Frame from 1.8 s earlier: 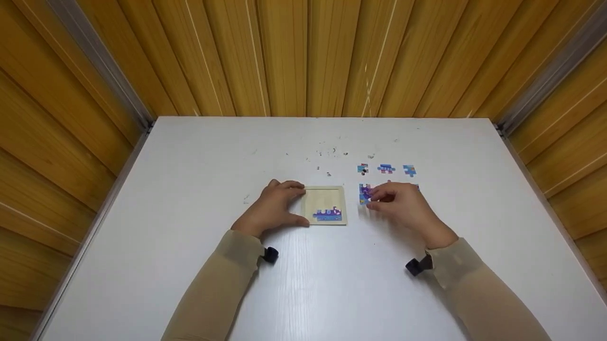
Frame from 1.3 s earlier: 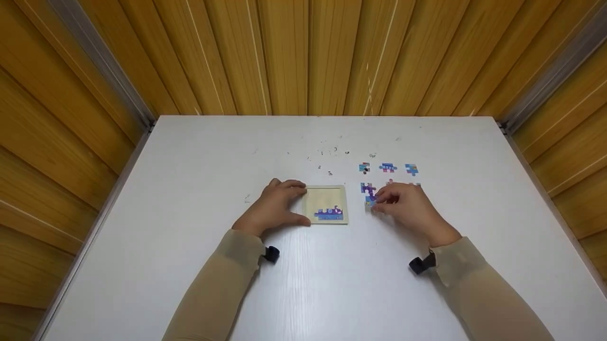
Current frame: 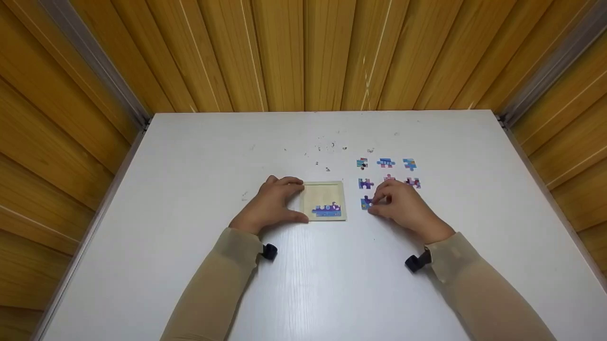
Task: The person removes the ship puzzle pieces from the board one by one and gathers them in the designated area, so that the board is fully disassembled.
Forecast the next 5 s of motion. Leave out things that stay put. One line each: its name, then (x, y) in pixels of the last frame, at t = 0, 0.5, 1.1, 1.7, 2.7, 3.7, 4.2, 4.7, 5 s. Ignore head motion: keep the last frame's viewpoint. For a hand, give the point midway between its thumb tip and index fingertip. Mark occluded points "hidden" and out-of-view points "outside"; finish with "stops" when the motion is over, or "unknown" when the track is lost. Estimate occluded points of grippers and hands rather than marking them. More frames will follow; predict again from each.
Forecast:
right hand: (375, 212) (367, 207) (352, 191) (341, 183) (327, 213) stops

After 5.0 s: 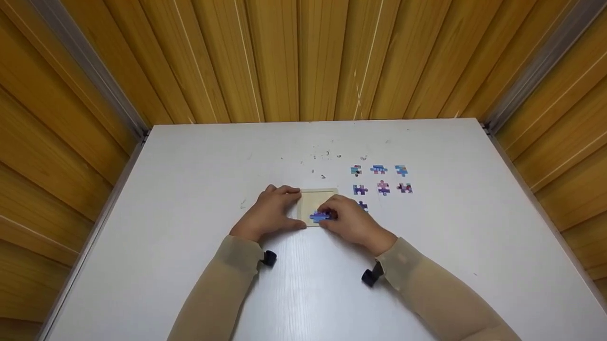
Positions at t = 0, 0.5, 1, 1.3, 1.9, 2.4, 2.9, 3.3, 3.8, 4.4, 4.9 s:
wide blue edge puzzle piece: (320, 216) (325, 217) (347, 210) (361, 204) (373, 198) (382, 202) (390, 208) stops
right hand: (323, 221) (327, 223) (352, 217) (364, 209) (379, 202) (385, 207) (394, 212) stops

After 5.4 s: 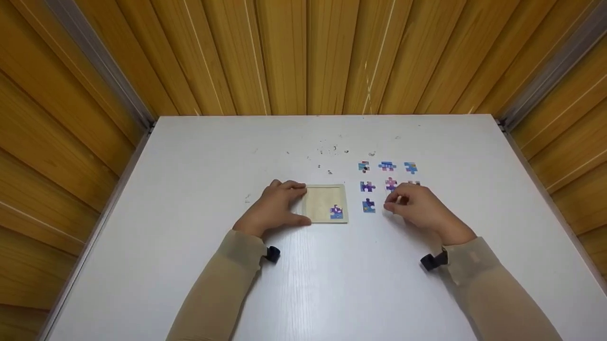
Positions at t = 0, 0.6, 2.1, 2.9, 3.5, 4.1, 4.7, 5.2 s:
right hand: (390, 209) (368, 191) (338, 214) (338, 217) (337, 217) (336, 218) (335, 213) (337, 210)

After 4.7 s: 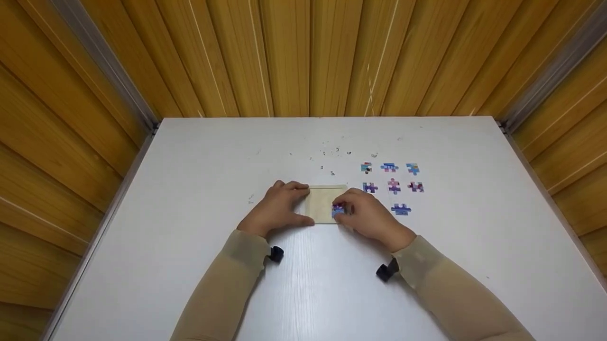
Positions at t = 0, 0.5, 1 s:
blue and magenta corner puzzle piece: (339, 210) (339, 206) (350, 195)
right hand: (338, 214) (341, 211) (353, 199)

